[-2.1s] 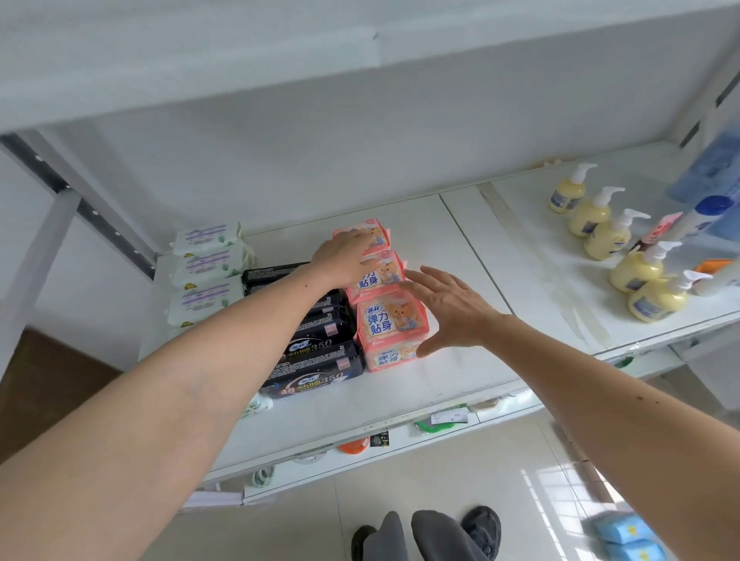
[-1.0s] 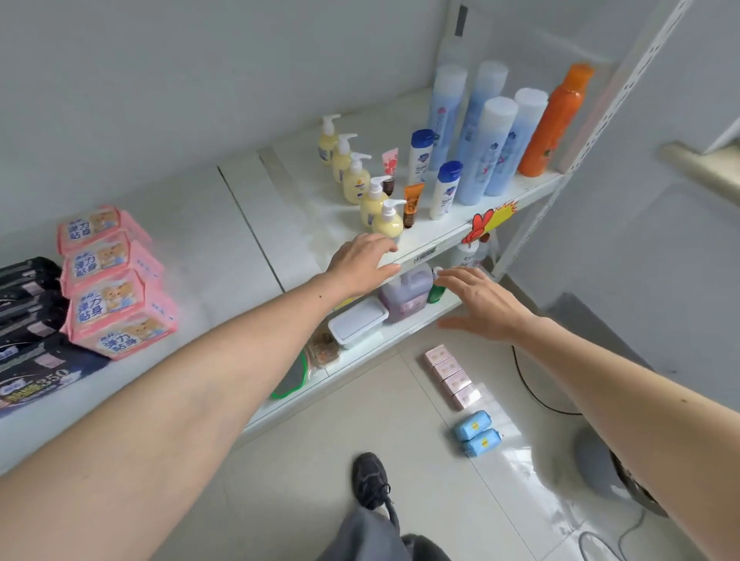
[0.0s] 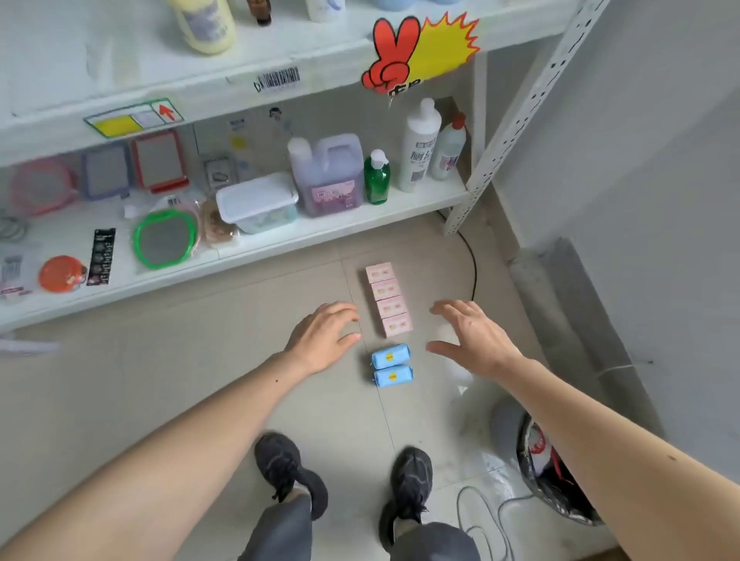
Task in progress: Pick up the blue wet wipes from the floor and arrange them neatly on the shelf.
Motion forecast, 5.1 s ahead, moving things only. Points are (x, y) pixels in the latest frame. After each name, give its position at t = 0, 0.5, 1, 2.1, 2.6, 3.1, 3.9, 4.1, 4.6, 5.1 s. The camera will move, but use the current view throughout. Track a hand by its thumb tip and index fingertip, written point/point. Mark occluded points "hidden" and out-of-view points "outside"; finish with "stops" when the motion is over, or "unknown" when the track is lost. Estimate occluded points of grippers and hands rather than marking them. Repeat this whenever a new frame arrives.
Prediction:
blue wet wipes pack: (391, 356) (391, 356) (391, 355) (372, 356) (339, 326) (116, 229) outside outside outside outside
blue wet wipes pack: (393, 376) (393, 376) (394, 377) (397, 377) (377, 356) (215, 284) outside outside outside outside
left hand: (357, 332)/(358, 316) (369, 374)/(373, 353) (382, 370)/(387, 353) (365, 361)/(368, 348) (324, 332)/(329, 310) (42, 252)/(48, 195) outside outside outside outside
right hand: (427, 340)/(432, 305) (405, 382)/(405, 359) (403, 389)/(401, 368) (407, 383)/(403, 368) (392, 359)/(384, 336) (223, 282)/(212, 231) outside outside outside outside

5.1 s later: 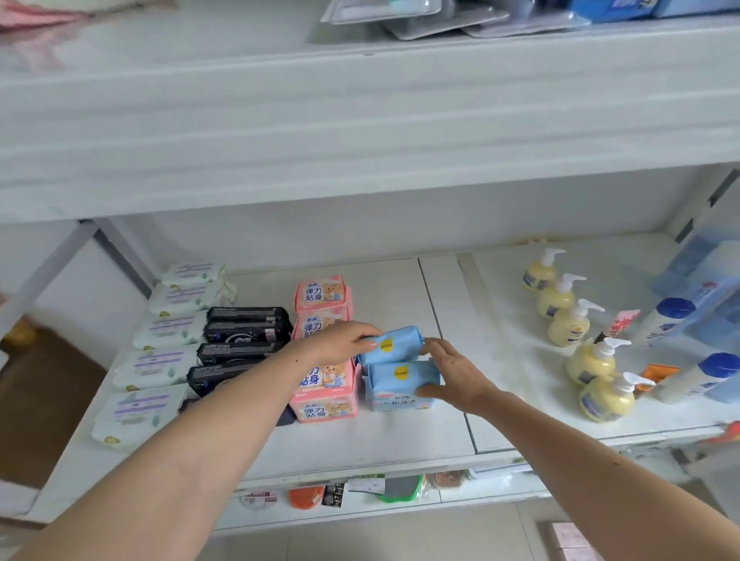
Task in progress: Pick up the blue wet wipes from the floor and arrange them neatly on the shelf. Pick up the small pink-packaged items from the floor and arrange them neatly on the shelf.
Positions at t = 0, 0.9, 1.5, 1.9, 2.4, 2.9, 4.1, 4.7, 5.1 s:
left hand: (373, 343)/(379, 336) (375, 339)/(386, 326) (380, 337)/(386, 325) (379, 339)/(384, 335) (381, 345)/(387, 337) (383, 344)/(385, 339) (387, 342)/(387, 327) (506, 463)/(513, 440) outside/(673, 534)
right hand: (420, 390)/(420, 353) (400, 390)/(410, 329) (392, 390)/(411, 330) (396, 401)/(411, 327) (404, 402)/(409, 328) (400, 397)/(406, 328) (437, 376)/(440, 340) (578, 524)/(589, 487) outside

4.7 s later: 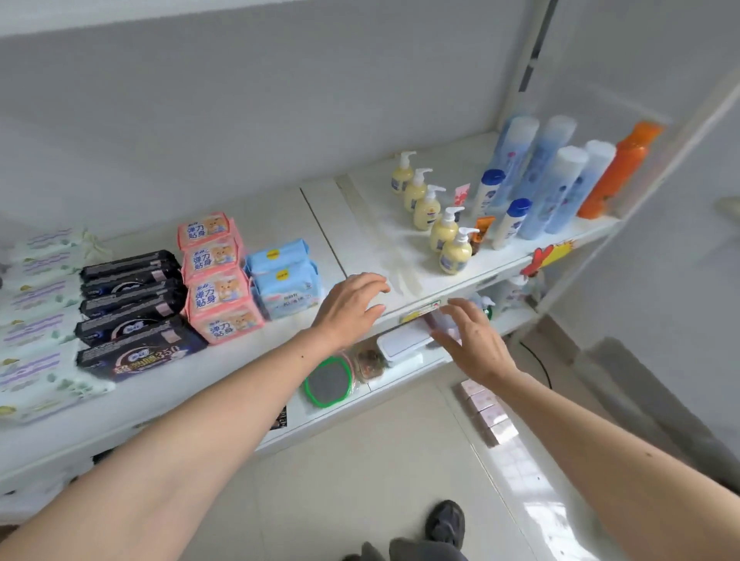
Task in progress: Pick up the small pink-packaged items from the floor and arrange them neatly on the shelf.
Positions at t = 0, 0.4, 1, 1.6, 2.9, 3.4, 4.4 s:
small pink box: (501, 433) (501, 433) (501, 433) (501, 433) (513, 432) (521, 432) (578, 337)
small pink box: (491, 416) (491, 416) (491, 416) (491, 416) (490, 420) (494, 423) (523, 326)
left hand: (381, 307)/(384, 291) (487, 334)/(491, 316) (549, 358)/(550, 345) (524, 377)/(521, 365) (492, 438)/(486, 417) (495, 434)/(486, 420) (523, 339)/(517, 324)
right hand: (434, 331)/(441, 307) (560, 370)/(565, 347) (615, 373)/(615, 355) (579, 377)/(576, 365) (517, 442)/(507, 418) (527, 438)/(515, 420) (588, 335)/(556, 312)

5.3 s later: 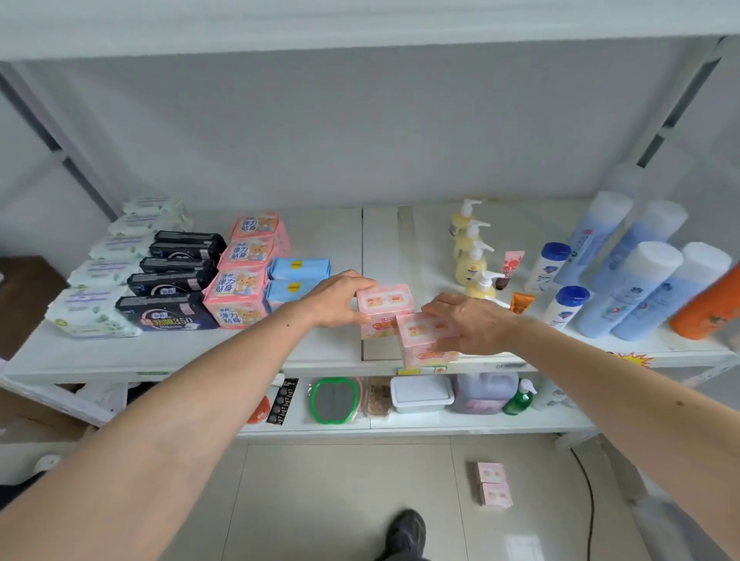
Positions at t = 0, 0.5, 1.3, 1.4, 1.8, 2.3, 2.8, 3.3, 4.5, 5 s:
small pink box: (427, 338) (400, 304) (381, 309) (375, 308) (362, 306) (360, 305) (359, 304) (359, 304) (359, 299) (360, 298)
small pink box: (385, 308) (374, 274) (372, 278) (369, 276) (360, 274) (360, 275) (360, 273) stops
left hand: (370, 322)/(373, 299) (360, 288)/(365, 271) (365, 279)/(363, 279) (364, 277)/(363, 278) (356, 274)/(349, 275) (355, 277)/(353, 278) (356, 277)/(356, 279) (355, 277)/(351, 277) (358, 275)/(366, 267) (381, 269)/(392, 261)
right hand: (433, 345)/(422, 308) (405, 312)/(401, 284) (387, 319)/(400, 289) (380, 320)/(395, 289) (366, 316)/(384, 286) (363, 317)/(384, 287) (361, 317)/(383, 287) (362, 317)/(383, 285) (364, 310)/(383, 276) (387, 307)/(401, 277)

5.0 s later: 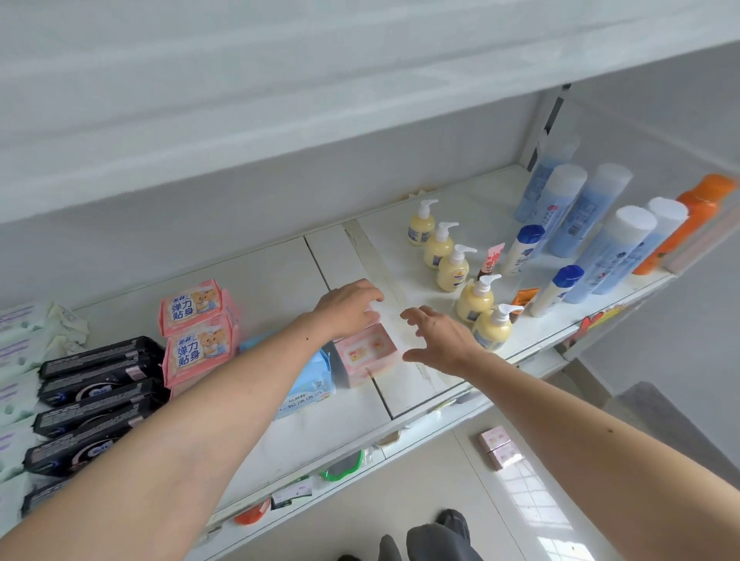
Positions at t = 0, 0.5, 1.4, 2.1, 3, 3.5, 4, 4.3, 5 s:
small pink box: (505, 455) (505, 455) (505, 455) (505, 455) (512, 454) (521, 455) (586, 446) (634, 415) (630, 345)
small pink box: (495, 437) (495, 437) (495, 437) (495, 437) (494, 439) (501, 439) (551, 428) (586, 395) (567, 324)
left hand: (378, 311)/(383, 296) (502, 345)/(506, 331) (541, 437)/(542, 427) (511, 454)/(509, 441) (494, 454)/(492, 434) (501, 449)/(499, 432) (551, 439)/(547, 417) (584, 406)/(578, 383) (567, 341)/(557, 303)
right hand: (403, 354)/(403, 313) (535, 384)/(526, 366) (602, 430)/(594, 417) (541, 459)/(530, 447) (524, 467)/(511, 442) (534, 459)/(520, 437) (606, 448)/(582, 427) (659, 416)/(630, 394) (669, 346)/(619, 310)

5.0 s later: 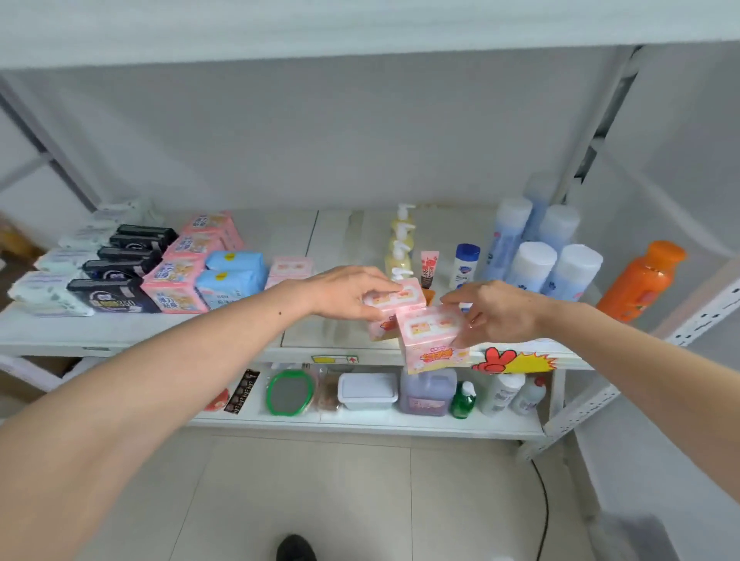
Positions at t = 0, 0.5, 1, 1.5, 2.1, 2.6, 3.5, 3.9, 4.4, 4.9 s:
small pink box: (432, 337) (336, 254) (325, 226) (318, 239) (316, 248) (301, 252) (301, 253) (290, 245) stops
small pink box: (394, 302) (317, 226) (312, 207) (301, 224) (300, 234) (303, 233) (306, 232) (292, 227) stops
left hand: (384, 312)/(401, 286) (306, 239)/(325, 215) (300, 216)/(316, 196) (296, 231)/(305, 218) (295, 225)/(306, 228) (297, 228)/(303, 225) (298, 227)/(303, 235) (291, 237)/(295, 236) (281, 287)/(280, 271) (283, 291)/(287, 276)
right hand: (453, 343)/(442, 307) (352, 263)/(356, 242) (337, 237)/(341, 212) (327, 248)/(337, 227) (325, 235)/(330, 240) (312, 230)/(322, 240) (312, 218)/(322, 241) (311, 234)/(327, 256) (301, 261)/(312, 282) (300, 262)/(305, 282)

